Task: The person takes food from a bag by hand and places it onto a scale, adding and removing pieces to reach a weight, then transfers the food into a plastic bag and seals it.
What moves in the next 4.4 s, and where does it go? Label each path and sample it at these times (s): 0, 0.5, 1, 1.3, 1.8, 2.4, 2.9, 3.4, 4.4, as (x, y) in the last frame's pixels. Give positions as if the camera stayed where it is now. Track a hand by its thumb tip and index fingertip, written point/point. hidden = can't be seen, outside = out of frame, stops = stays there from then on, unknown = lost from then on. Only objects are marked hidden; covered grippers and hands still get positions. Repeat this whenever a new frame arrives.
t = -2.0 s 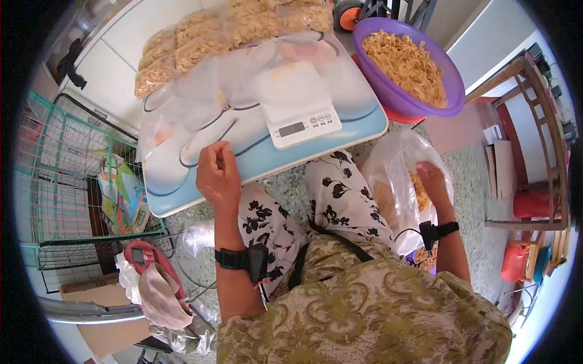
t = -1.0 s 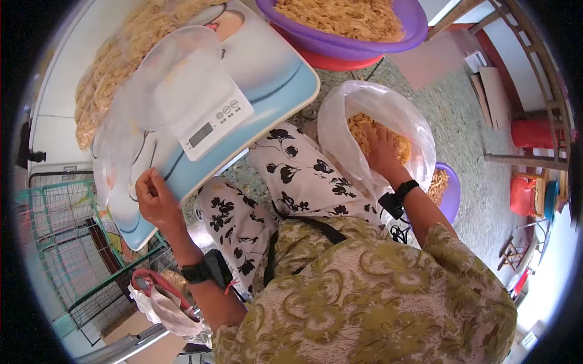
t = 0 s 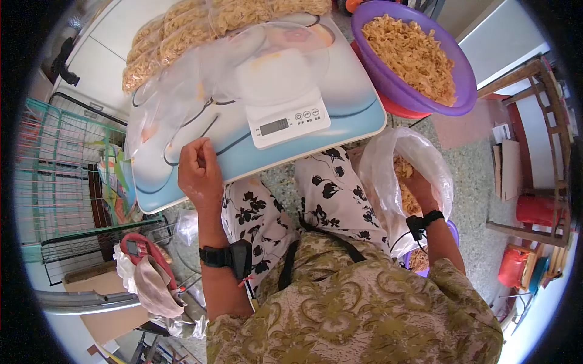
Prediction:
handful of dried yellow food strips: hidden (404, 171) (408, 174) (416, 176) (431, 181) (453, 161) (437, 78) (273, 24) (264, 69)
right hand: (402, 176)/(410, 159) (400, 184)/(407, 169) (404, 185)/(405, 172) (412, 183)/(413, 169) (430, 176)/(427, 167) (461, 151)/(448, 145) (450, 57)/(425, 53) (254, 20)/(260, 18) (377, 79)/(377, 79)

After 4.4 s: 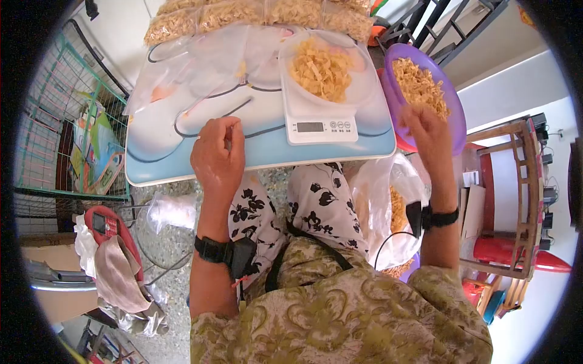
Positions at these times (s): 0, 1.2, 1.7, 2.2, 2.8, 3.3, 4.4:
right hand: (407, 112)/(404, 112) (364, 210)/(365, 198) (364, 193)/(367, 177) (371, 201)/(374, 189) (377, 217)/(378, 210) (375, 202)/(374, 192) (374, 219)/(376, 206)

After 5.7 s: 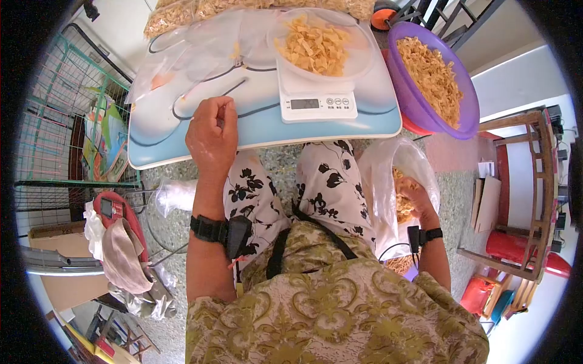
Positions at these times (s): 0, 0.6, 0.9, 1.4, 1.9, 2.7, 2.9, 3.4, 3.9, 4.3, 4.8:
handful of dried yellow food strips: (404, 189) (405, 191) (410, 191) (425, 188) (446, 93) (314, 35) (323, 41) stops
right hand: (402, 187)/(399, 178) (407, 187)/(406, 179) (417, 185)/(411, 177) (440, 177)/(433, 168) (468, 82)/(449, 67) (316, 40)/(306, 19) (331, 37)/(311, 12) (406, 49)/(398, 43) (385, 85)/(377, 81) (382, 87)/(376, 82) (380, 83)/(380, 75)

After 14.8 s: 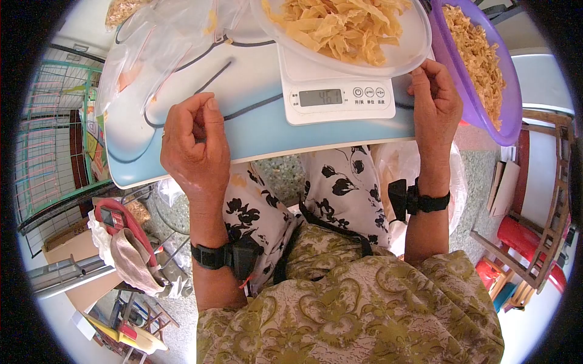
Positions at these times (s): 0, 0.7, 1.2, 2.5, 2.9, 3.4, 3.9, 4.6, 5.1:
right hand: (417, 68)/(414, 60) (416, 68)/(414, 60) (416, 68)/(412, 60) (416, 68)/(414, 61) (450, 113)/(445, 104) (418, 170)/(418, 161) (404, 188)/(411, 173) (414, 173)/(414, 164) (408, 187)/(408, 174)

